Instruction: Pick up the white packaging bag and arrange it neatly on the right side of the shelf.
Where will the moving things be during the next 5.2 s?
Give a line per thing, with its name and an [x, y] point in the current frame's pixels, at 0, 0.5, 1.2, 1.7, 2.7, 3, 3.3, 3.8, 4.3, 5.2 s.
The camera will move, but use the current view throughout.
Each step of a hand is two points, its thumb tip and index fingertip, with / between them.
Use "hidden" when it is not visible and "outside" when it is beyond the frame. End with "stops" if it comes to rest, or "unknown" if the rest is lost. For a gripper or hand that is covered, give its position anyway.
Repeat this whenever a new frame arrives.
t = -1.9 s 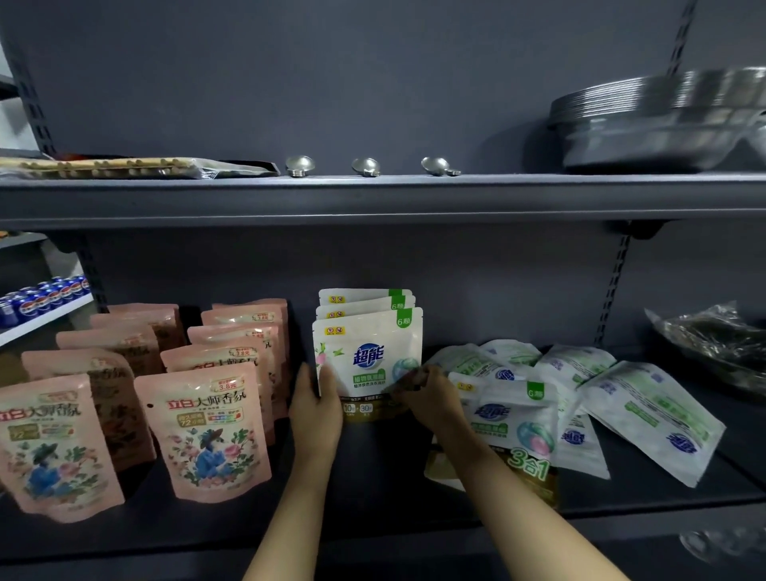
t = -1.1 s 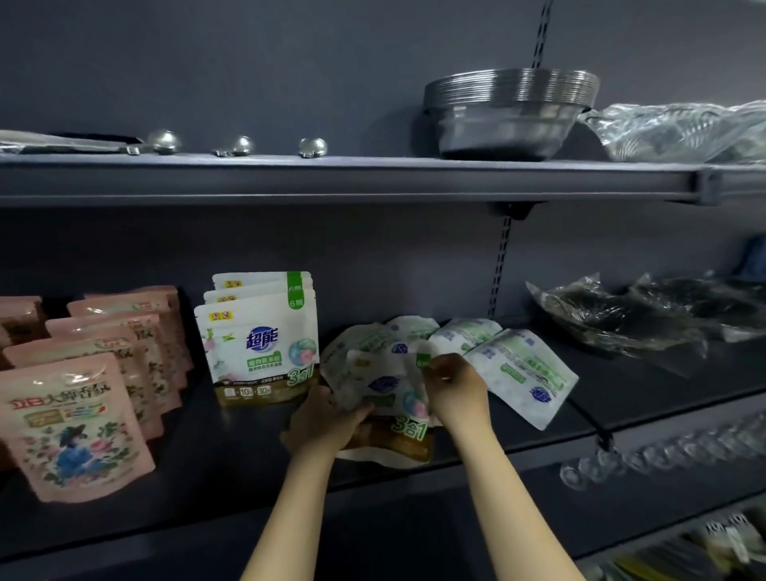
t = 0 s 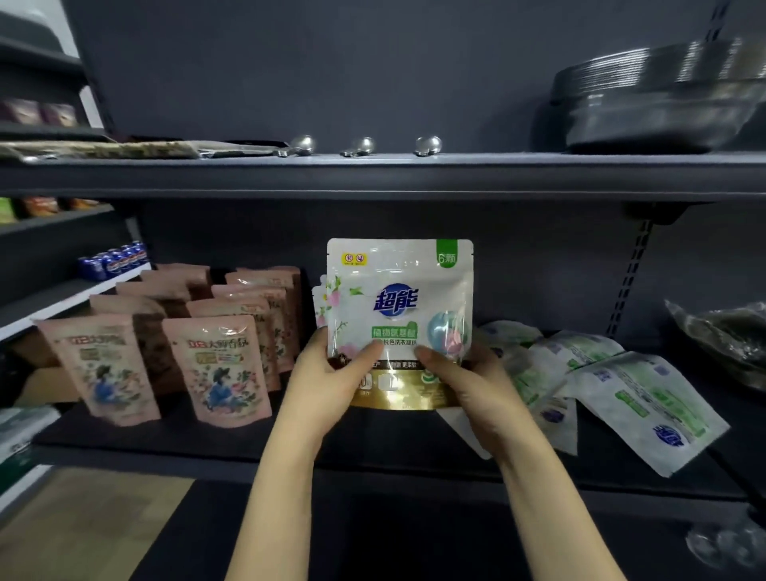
white laundry pod pouch: [399, 323] [362, 342] [359, 347] [354, 347] [356, 309] stops
white laundry pod pouch: [454, 343] [454, 343] [454, 343] [454, 343] [454, 343] [453, 348] [473, 318] [513, 331] [417, 338] [360, 372]
left hand: [377, 339]/[365, 321] [350, 366]/[327, 353] [353, 375]/[330, 350] [347, 330]/[306, 312] [409, 319]/[364, 295] [373, 321]/[366, 313] [430, 312]/[416, 296] [474, 316]/[484, 310] [384, 332]/[391, 324] [312, 349]/[331, 357]
right hand: [416, 354]/[418, 338] [375, 364]/[404, 352] [375, 372]/[402, 364] [397, 372]/[421, 349] [493, 380]/[504, 362] [464, 367]/[463, 363] [499, 276]/[491, 281] [584, 237]/[588, 230] [430, 381]/[439, 349] [380, 394]/[403, 374]

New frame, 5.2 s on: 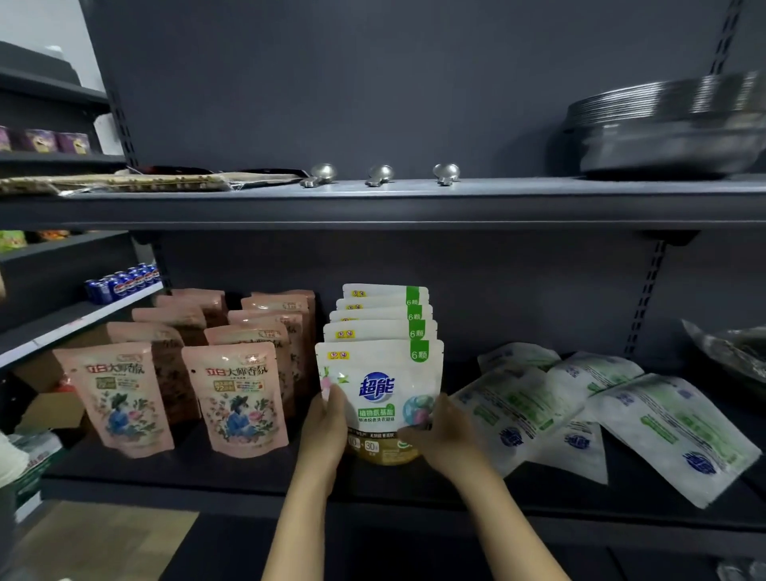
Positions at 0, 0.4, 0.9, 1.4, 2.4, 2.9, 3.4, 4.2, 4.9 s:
white laundry pod pouch: [518, 357] [518, 357] [518, 357] [518, 357] [527, 355] [537, 336] [549, 289] [589, 311] [545, 298]
left hand: [333, 376]/[352, 384] [318, 380]/[336, 386] [336, 328]/[332, 317] [528, 342]/[521, 323] [509, 349]/[491, 352] [506, 321]/[508, 325] [506, 257]/[505, 245] [529, 303]/[537, 307] [506, 313]/[489, 320]
right hand: [403, 422]/[424, 400] [404, 431]/[426, 407] [480, 407]/[479, 391] [636, 383]/[624, 379] [526, 374]/[517, 365] [535, 375]/[531, 355] [526, 377]/[530, 364] [609, 335]/[592, 316] [550, 319]/[563, 322]

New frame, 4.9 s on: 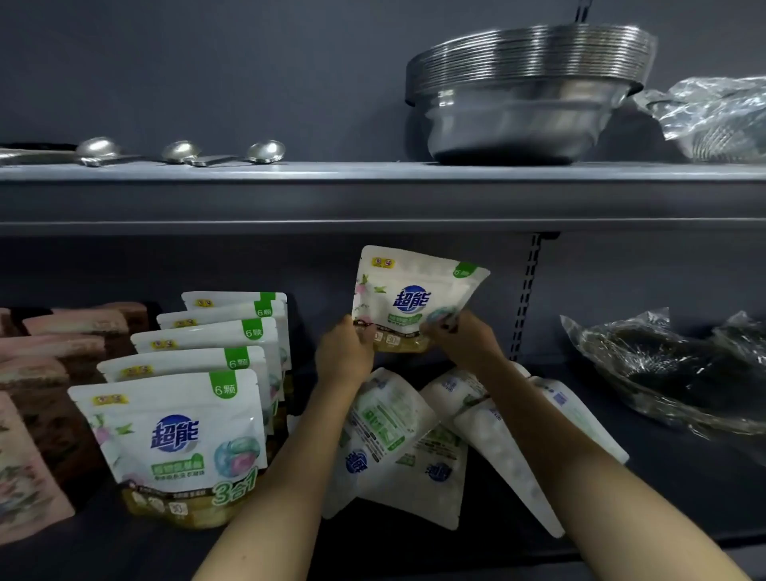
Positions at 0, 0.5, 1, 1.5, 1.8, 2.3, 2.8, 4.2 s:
white laundry pod pouch: [414, 302] [383, 325] [380, 333] [385, 335] [384, 334] [384, 293] stops
white laundry pod pouch: [377, 431] [377, 431] [377, 431] [377, 431] [377, 431] [359, 459] [360, 443] [419, 331]
left hand: [371, 321]/[357, 329] [342, 341]/[334, 347] [339, 350]/[338, 358] [346, 362]/[342, 367] [350, 342]/[347, 333] [352, 357]/[350, 343] [358, 351]/[356, 338] [405, 352]/[386, 339]
right hand: [421, 325]/[441, 325] [402, 339]/[419, 341] [396, 349]/[419, 349] [401, 366]/[427, 354] [406, 357]/[426, 344] [391, 448]/[362, 406] [388, 429]/[366, 412] [407, 369]/[445, 354]

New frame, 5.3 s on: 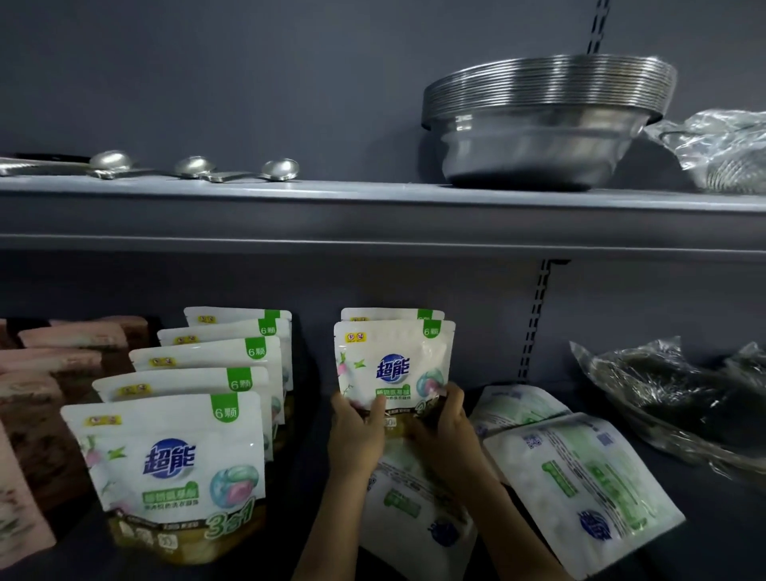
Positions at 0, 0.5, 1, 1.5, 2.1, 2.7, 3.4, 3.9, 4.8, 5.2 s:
white laundry pod pouch: [393, 376] [398, 375] [391, 372] [394, 375] [395, 328] stops
white laundry pod pouch: [415, 509] [415, 509] [415, 509] [415, 509] [432, 532] [439, 531] [421, 398] [441, 403] [418, 400] [386, 397]
left hand: [380, 395]/[354, 393] [371, 408]/[353, 382] [365, 415]/[351, 374] [369, 422]/[354, 375] [401, 451]/[377, 481] [387, 448]/[392, 465] [364, 401]/[378, 397] [377, 377]/[406, 385] [358, 373]/[373, 378] [326, 386]/[346, 399]
right hand: [407, 418]/[437, 387] [413, 416]/[443, 390] [411, 414]/[433, 385] [419, 421]/[437, 386] [448, 406]/[456, 399] [475, 424]/[475, 435] [522, 374]/[475, 373] [456, 426]/[453, 403] [424, 418]/[461, 412] [399, 414]/[434, 402]

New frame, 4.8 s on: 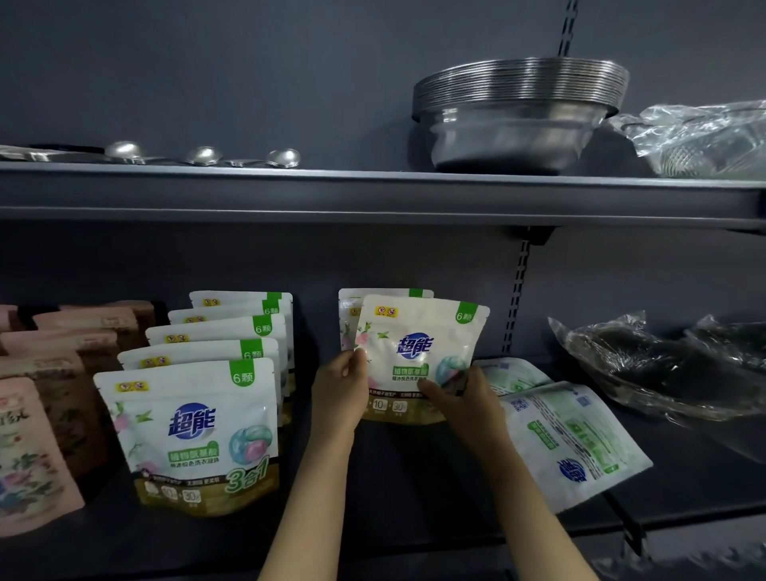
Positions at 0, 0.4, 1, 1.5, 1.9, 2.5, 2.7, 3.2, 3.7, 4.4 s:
white laundry pod pouch: [414, 359] [385, 362] [393, 363] [410, 344] stops
white laundry pod pouch: [571, 440] [571, 440] [571, 440] [571, 440] [565, 440] [586, 445] [621, 413] [615, 428] [539, 430] [418, 403]
left hand: [358, 343]/[372, 348] [328, 358]/[347, 370] [343, 363]/[364, 380] [335, 329]/[321, 322] [450, 343]/[444, 335] [542, 431]/[505, 408] [548, 389]/[485, 353] [514, 367]/[486, 362] [487, 432]/[494, 434] [367, 398]/[369, 395]
right hand: [418, 383]/[450, 379] [396, 381]/[426, 371] [403, 386]/[434, 371] [434, 384]/[461, 357] [534, 374]/[543, 360] [595, 411]/[585, 410] [644, 448]/[620, 389] [617, 417]/[606, 412] [559, 419]/[526, 405] [450, 400]/[459, 405]

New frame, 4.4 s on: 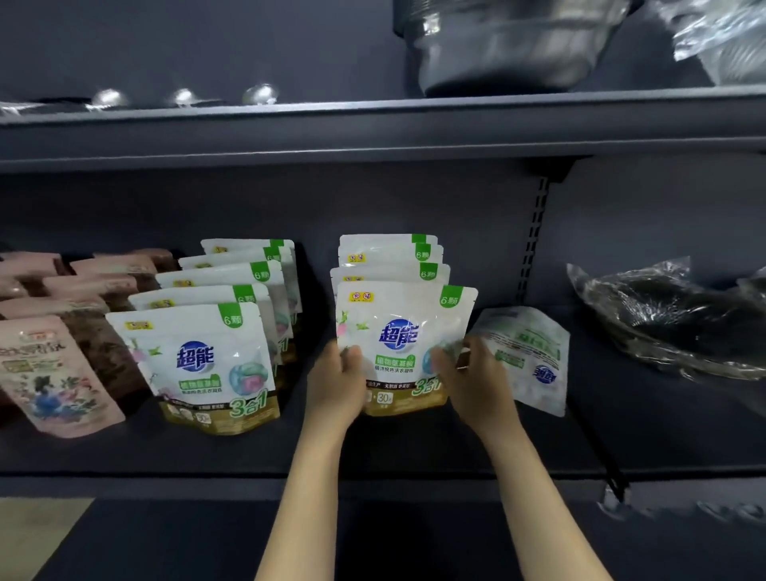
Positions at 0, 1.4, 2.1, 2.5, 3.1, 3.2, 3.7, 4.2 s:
white laundry pod pouch: [527, 356] [527, 356] [520, 356] [513, 353] [527, 335] [525, 334] [563, 339] [442, 360]
left hand: [352, 341]/[358, 338] [334, 300]/[315, 290] [503, 307]/[509, 287] [513, 344]/[478, 313] [530, 321]/[540, 316] [525, 319]/[537, 319] [560, 353]/[529, 327] [382, 399]/[416, 392]
right hand: [435, 346]/[446, 351] [453, 335]/[473, 315] [564, 362]/[565, 349] [564, 372]/[552, 355] [607, 334]/[598, 352] [623, 331]/[617, 312] [611, 389]/[609, 364] [475, 404]/[467, 383]

